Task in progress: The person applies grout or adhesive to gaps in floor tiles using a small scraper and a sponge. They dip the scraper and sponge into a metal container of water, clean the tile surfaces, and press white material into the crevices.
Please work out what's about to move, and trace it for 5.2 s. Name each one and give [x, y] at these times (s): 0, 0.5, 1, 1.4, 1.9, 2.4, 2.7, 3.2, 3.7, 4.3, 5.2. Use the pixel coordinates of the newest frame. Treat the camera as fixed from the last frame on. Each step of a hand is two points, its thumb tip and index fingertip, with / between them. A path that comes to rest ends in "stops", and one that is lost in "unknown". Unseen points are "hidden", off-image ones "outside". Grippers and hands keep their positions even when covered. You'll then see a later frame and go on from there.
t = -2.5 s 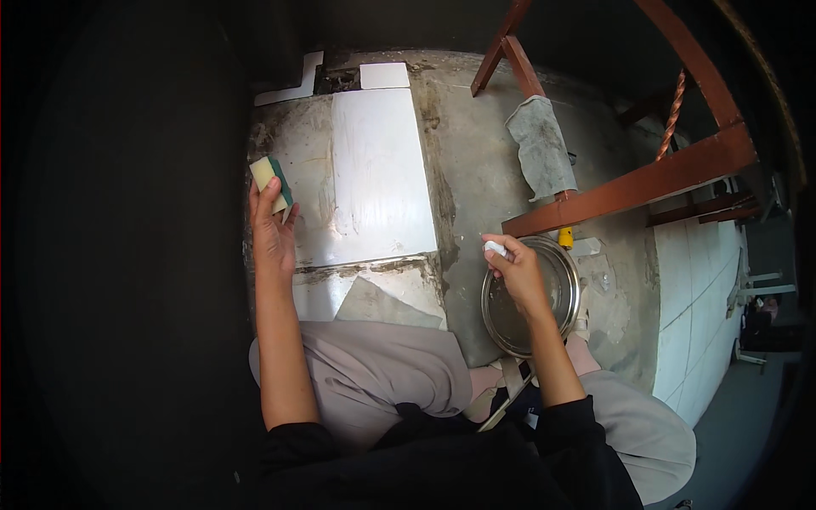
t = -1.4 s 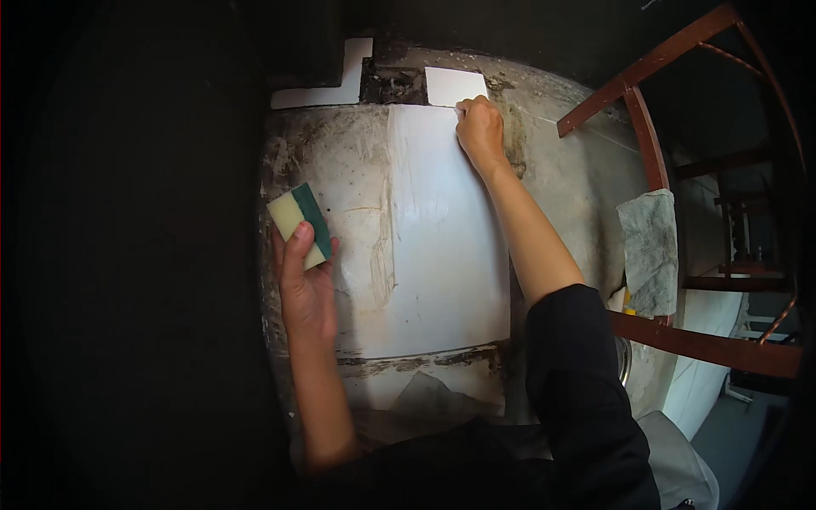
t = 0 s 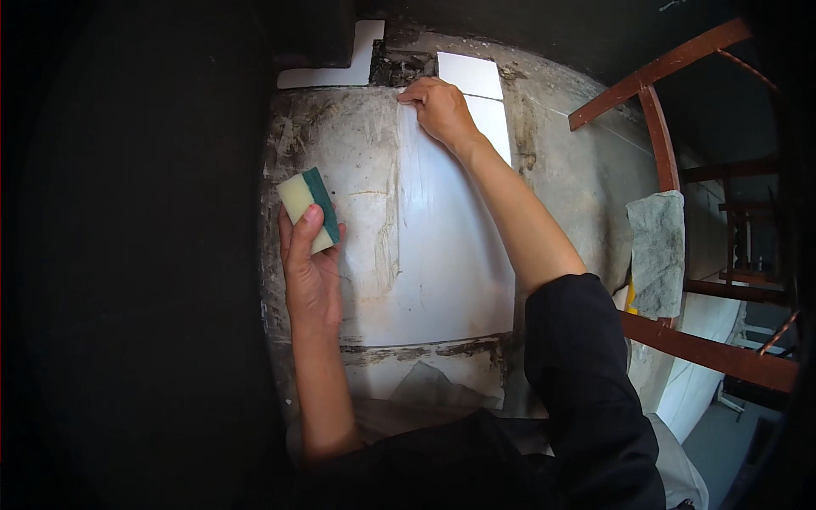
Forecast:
small worn white sponge scrap: [405, 101] [408, 143] [411, 200] [413, 273] [448, 150] [427, 110] [431, 169] [436, 319] [446, 119] [450, 271] [583, 356]
left hand: [306, 208]/[309, 198] [301, 207]/[303, 194] [302, 203]/[300, 190] [302, 201]/[298, 187] [300, 202]/[297, 188] [303, 204]/[301, 191] [305, 203]/[302, 191] [304, 201]/[300, 187] [304, 199]/[300, 189] [310, 198]/[305, 186] [331, 230]/[299, 198]
right hand: [420, 103]/[402, 100] [419, 143]/[406, 141] [433, 210]/[412, 204] [434, 291]/[414, 281] [458, 160]/[449, 148] [437, 109]/[424, 105] [444, 167]/[431, 166] [456, 327]/[438, 323] [458, 119]/[446, 114] [469, 275]/[454, 272] [579, 363]/[586, 347]

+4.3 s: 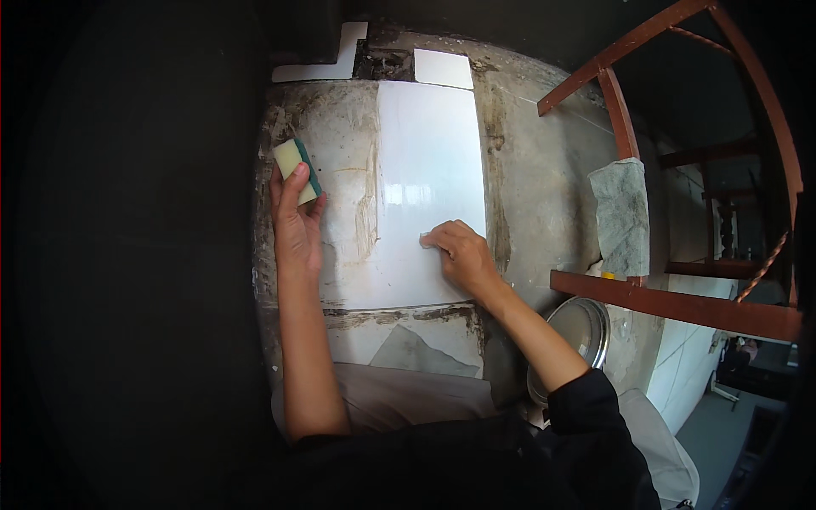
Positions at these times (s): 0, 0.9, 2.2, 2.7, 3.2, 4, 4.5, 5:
yellow and green sponge: [297, 170] [306, 190] [314, 237] [311, 233] [304, 234] [305, 236] [308, 232] [312, 236]
small worn white sponge scrap: [426, 241] [571, 338] [566, 326] [570, 329] [564, 329] [559, 337] [564, 327] [562, 329]
left hand: [299, 168]/[295, 162] [316, 196]/[289, 175] [318, 247]/[305, 226] [314, 244]/[299, 217] [310, 244]/[295, 217] [312, 242]/[300, 221] [314, 241]/[299, 216] [313, 240]/[307, 227]
right hand: [444, 245]/[429, 241] [560, 338]/[566, 321] [548, 318]/[552, 314] [553, 321]/[554, 303] [551, 315]/[546, 311] [556, 321]/[544, 319] [546, 326]/[545, 308] [551, 327]/[553, 315]

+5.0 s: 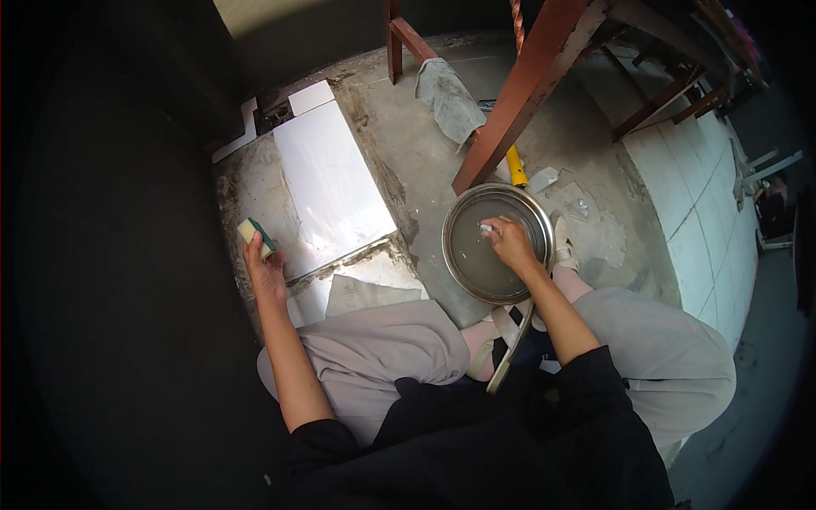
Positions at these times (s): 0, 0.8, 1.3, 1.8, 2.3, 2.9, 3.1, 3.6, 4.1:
yellow and green sponge: [256, 237] [254, 239] [258, 233] [252, 230] [246, 234] [249, 242] [255, 238] [358, 257] [384, 295]
small worn white sponge scrap: [487, 228] [490, 230] [492, 221] [491, 226] [574, 198] [574, 210] stops
left hand: [254, 236]/[255, 235] [253, 237]/[250, 234] [255, 234]/[252, 230] [251, 229]/[249, 226] [243, 234]/[245, 233] [247, 239]/[242, 237] [258, 237]/[244, 234] [373, 285]/[338, 226] [392, 334]/[382, 266]
right hand: [489, 236]/[483, 224] [490, 234]/[486, 224] [490, 221]/[484, 217] [495, 228]/[488, 219] [578, 202]/[573, 191] [577, 215]/[582, 212] [581, 191]/[584, 187] [515, 164]/[518, 153] [503, 166]/[514, 149]

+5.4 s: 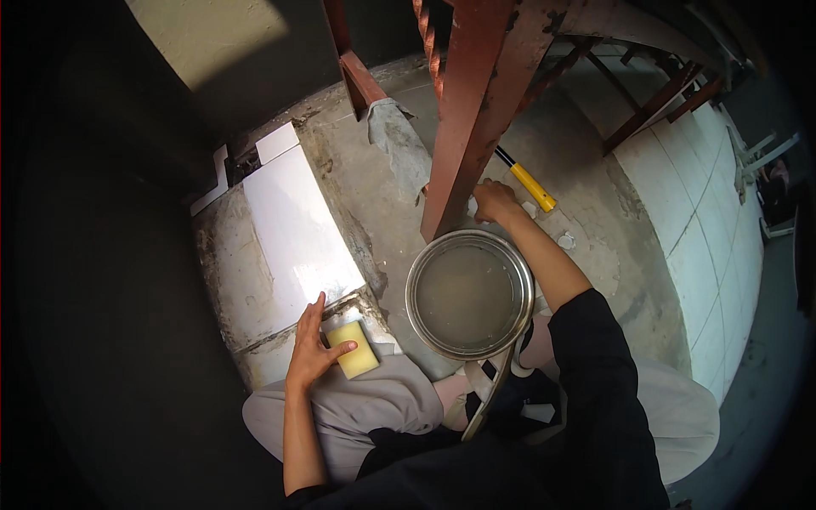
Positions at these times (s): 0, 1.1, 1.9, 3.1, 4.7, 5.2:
white foam sponge piece: [473, 204] [385, 340] [366, 334] [385, 311] [468, 284] [468, 280]
white foam sponge block: hidden [361, 335] [335, 340] [331, 334] [393, 235] [393, 235]
left hand: [354, 351]/[319, 298] [380, 339]/[373, 318] [337, 326]/[352, 329] [303, 321]/[336, 323] [374, 269]/[351, 247] [394, 254]/[386, 228]
right hand: [476, 221]/[474, 194] [368, 323]/[370, 309] [342, 333]/[353, 328] [390, 292]/[369, 311] [465, 282]/[457, 277] [463, 294]/[462, 273]

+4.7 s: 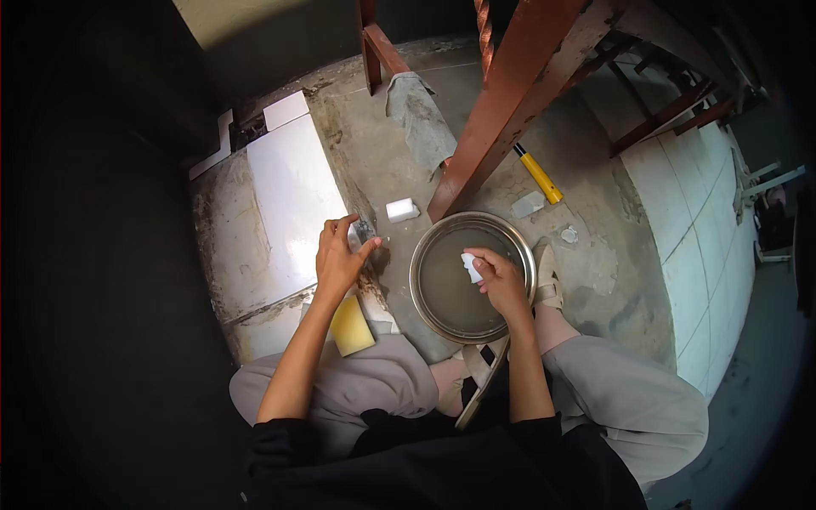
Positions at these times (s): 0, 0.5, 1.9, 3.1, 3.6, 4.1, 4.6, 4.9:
white foam sponge piece: [472, 266] [470, 263] [475, 256] [307, 123] [266, 142] [280, 199] [311, 274] [292, 173]
left hand: [377, 243]/[354, 219] [399, 230]/[393, 203] [225, 247]/[222, 237] [227, 237]/[226, 232] [238, 239]/[236, 233] [234, 237]/[233, 232] unknown
right hand: [471, 264]/[462, 258] [466, 276]/[467, 255] [474, 259]/[471, 253] [308, 125]/[308, 116] [274, 138]/[266, 139] [292, 197]/[279, 200] [326, 273]/[310, 273] [297, 174]/[290, 170]

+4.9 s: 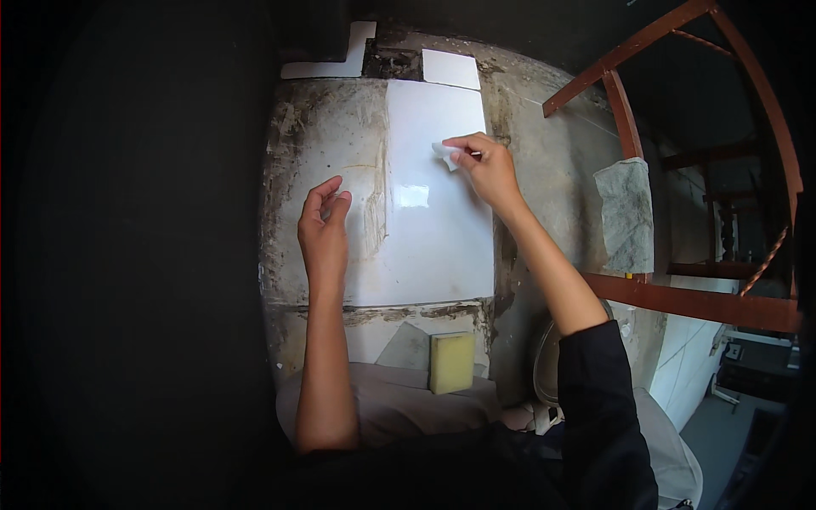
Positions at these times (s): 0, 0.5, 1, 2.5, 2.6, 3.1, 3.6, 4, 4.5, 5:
white foam sponge piece: [447, 154] [428, 135] [448, 276] [464, 282] [460, 284] [398, 286] [410, 296] [575, 338] [572, 338] [582, 328]
left hand: [345, 196]/[339, 183] [348, 201]/[344, 189] [348, 197]/[343, 185] [349, 190]/[343, 177] [350, 188]/[344, 176] [351, 186]/[347, 173] [339, 187]/[335, 173] [334, 187]/[330, 173] [326, 187]/[325, 174] [325, 187]/[324, 172]
right hand: [455, 159]/[446, 149] [442, 138]/[430, 134] [467, 287]/[449, 278] [469, 293]/[467, 283] [460, 294]/[462, 283] [399, 295]/[401, 289] [423, 300]/[415, 290] [569, 344]/[574, 326] [573, 342]/[573, 326] [576, 336]/[578, 321]

